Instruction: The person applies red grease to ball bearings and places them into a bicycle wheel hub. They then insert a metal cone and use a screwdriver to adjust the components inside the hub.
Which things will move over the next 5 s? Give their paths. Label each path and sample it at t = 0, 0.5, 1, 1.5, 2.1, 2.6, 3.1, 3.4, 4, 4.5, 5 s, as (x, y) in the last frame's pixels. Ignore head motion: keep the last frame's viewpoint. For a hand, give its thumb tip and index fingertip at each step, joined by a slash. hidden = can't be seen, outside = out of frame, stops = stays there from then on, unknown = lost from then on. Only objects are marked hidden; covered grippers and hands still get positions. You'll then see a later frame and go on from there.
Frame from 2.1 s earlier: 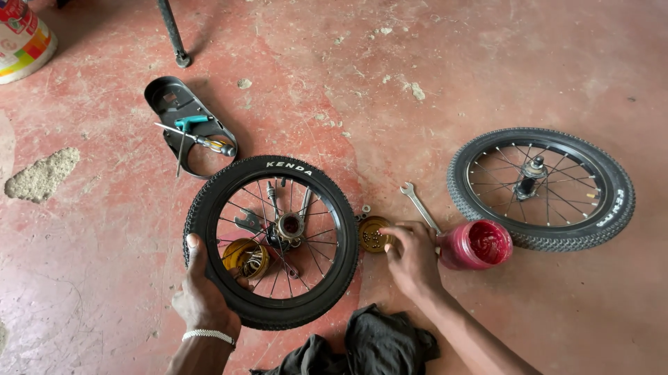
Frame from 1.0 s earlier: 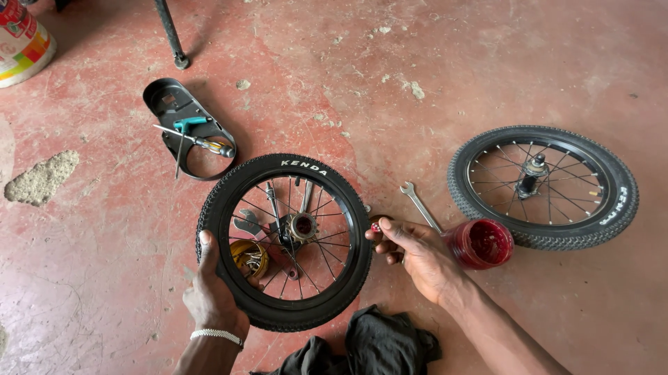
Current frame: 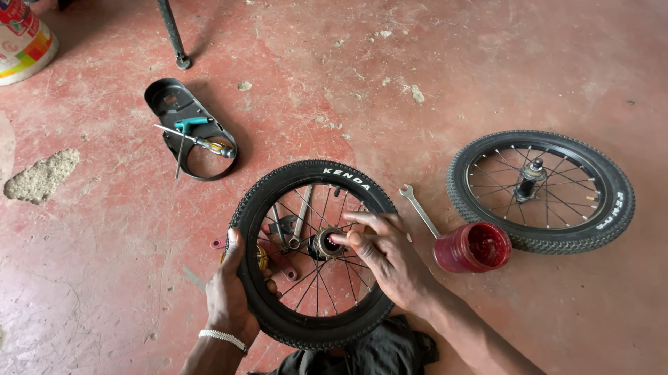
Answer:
black Kenda bicycle wheel with sprocket: (316, 252) (317, 252) (319, 255) (318, 251) (316, 250) (318, 248) (319, 246) (322, 247) (318, 247) (320, 246) (328, 241)
right hand: (353, 238)/(335, 228) (338, 251)/(341, 262) (330, 263)/(329, 250) (338, 264)/(331, 245) (341, 263)/(334, 238) (334, 269)/(333, 243) (338, 266)/(333, 243) (347, 260)/(337, 234) (340, 261)/(338, 241) (337, 265)/(331, 242) (429, 237)/(440, 219)

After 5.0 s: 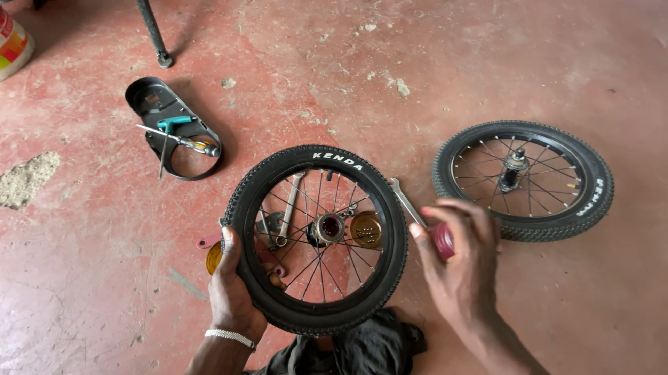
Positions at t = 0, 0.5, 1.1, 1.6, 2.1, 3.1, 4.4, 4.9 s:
black Kenda bicycle wheel with sprocket: (315, 239) (317, 241) (305, 245) (268, 236) (267, 238) (287, 247) (307, 260) (310, 262)
small clump of greased ball bearings: hidden hidden hidden hidden hidden (370, 216) (355, 219) (351, 220)
left hand: (221, 230)/(257, 241) (225, 230)/(260, 242) (217, 236)/(250, 238) (177, 239)/(210, 247) (178, 239)/(211, 247) (196, 240)/(229, 245) (220, 244)/(252, 240) (225, 246)/(253, 252)
right hand: (414, 232)/(424, 214) (428, 249)/(459, 234) (414, 236)/(424, 215) (386, 248)/(374, 230) (386, 245)/(372, 228) (375, 231)/(369, 218) (360, 234)/(353, 224) (359, 228)/(350, 228)

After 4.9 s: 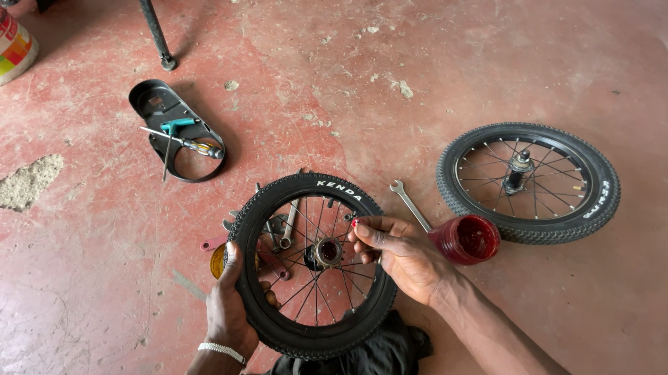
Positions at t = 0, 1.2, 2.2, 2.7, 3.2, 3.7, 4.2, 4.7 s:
black Kenda bicycle wheel with sprocket: (313, 265) (315, 271) (336, 247) (358, 235) (335, 252) (341, 249) (330, 246) (321, 261)
small clump of greased ball bearings: (355, 223) hidden hidden (373, 219) (373, 235) (377, 232) (380, 225) (338, 250)
left hand: (229, 249)/(257, 255) (228, 244)/(254, 263) (297, 248)/(270, 239) (342, 266)/(318, 227) (343, 267)/(318, 242) (350, 256)/(319, 240) (338, 256)/(312, 241) (328, 271)/(308, 250)
right hand: (363, 231)/(354, 231) (360, 242)/(360, 234) (375, 219)/(366, 221) (396, 217)/(382, 222) (375, 243)/(371, 240) (371, 252)/(375, 232) (380, 240)/(377, 228) (351, 254)/(338, 252)

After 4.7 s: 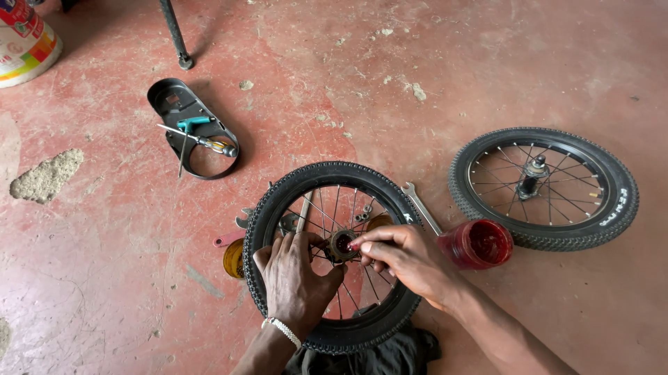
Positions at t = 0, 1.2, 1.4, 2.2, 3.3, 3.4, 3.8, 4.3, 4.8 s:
black Kenda bicycle wheel with sprocket: (334, 256) (333, 260) (332, 257) (337, 258) (334, 244) (333, 244) (337, 239) (336, 241) (328, 241)
left hand: (341, 266)/(321, 246) (338, 268)/(319, 247) (340, 265)/(317, 244) (343, 266)/(325, 248) (339, 257)/(318, 241) (338, 254)/(315, 238) (347, 246)/(321, 235) (349, 246)/(322, 235) (341, 247)/(314, 235)
right hand: (366, 251)/(352, 248) (361, 261)/(346, 254) (361, 240)/(356, 237) (359, 232)/(351, 246) (349, 260)/(344, 241) (348, 254)/(340, 236) (380, 237)/(363, 225) (447, 245)/(477, 224) (458, 235)/(486, 215)

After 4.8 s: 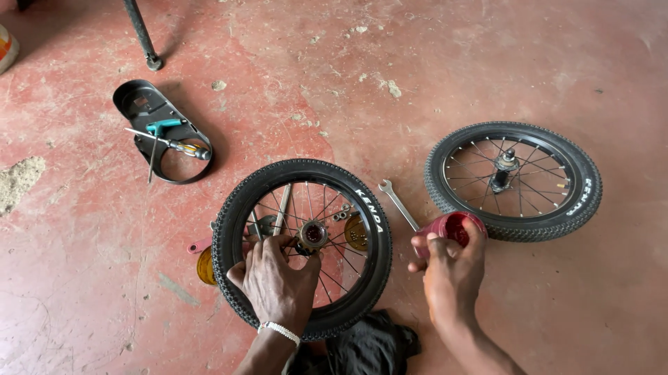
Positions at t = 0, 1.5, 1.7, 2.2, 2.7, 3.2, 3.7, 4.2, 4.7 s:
black Kenda bicycle wheel with sprocket: (303, 248) (287, 253) (291, 257) (293, 260) (294, 264) (291, 262) (293, 263) (299, 259) (304, 262)
small clump of greased ball bearings: hidden (336, 218) (322, 225) hidden hidden hidden hidden hidden hidden
left hand: (316, 254)/(289, 242) (311, 266)/(271, 241) (300, 256)/(278, 241) (289, 261)/(290, 237) (292, 261)/(289, 236) (288, 259)/(286, 235) (289, 262)/(290, 236) (295, 258)/(294, 236) (300, 267)/(295, 241)
right hand: (431, 237)/(458, 217) (343, 233)/(336, 216) (332, 242)/(322, 227) (334, 254)/(319, 247) (332, 260)/(317, 252) (332, 261)/(311, 250) (333, 258)/(318, 254) (358, 255)/(360, 226) (418, 246)/(422, 237)

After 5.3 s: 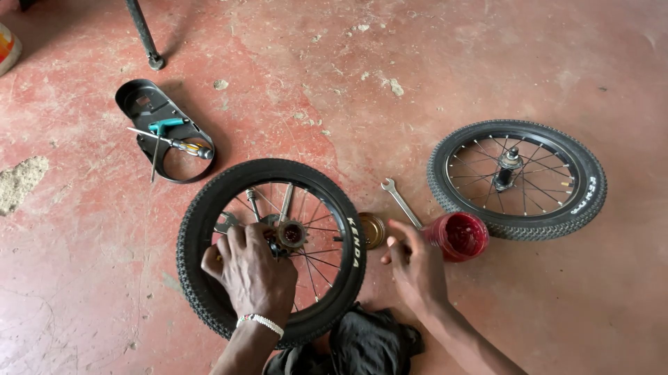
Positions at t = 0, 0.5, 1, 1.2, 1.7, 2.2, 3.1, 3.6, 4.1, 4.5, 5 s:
black Kenda bicycle wheel with sprocket: (273, 252) (262, 255) (267, 254) (276, 254) (286, 260) (289, 260) (261, 258) (224, 256) (182, 249) (197, 253) (249, 254)
black cloth rag: (357, 346) (357, 346) (357, 346) (357, 346) (357, 346) (357, 346) (340, 355) (338, 356) (298, 315) (299, 309) (282, 309)
left hand: (274, 260)/(267, 237) (267, 260)/(251, 234) (269, 261)/(261, 236) (275, 263)/(270, 236) (293, 256)/(285, 235) (290, 264)/(288, 234) (264, 267)/(261, 234) (236, 264)/(219, 238) (196, 253)/(175, 237) (208, 248)/(187, 240) (267, 271)/(249, 229)
right hand: (390, 249)/(389, 222) (386, 259)/(373, 241) (375, 237)/(368, 223) (347, 236)/(334, 222) (341, 253)/(308, 245) (336, 255)/(315, 242) (361, 340)/(368, 317) (366, 324)/(363, 316) (331, 259)/(327, 251) (321, 244)/(332, 246) (302, 255)/(299, 236)

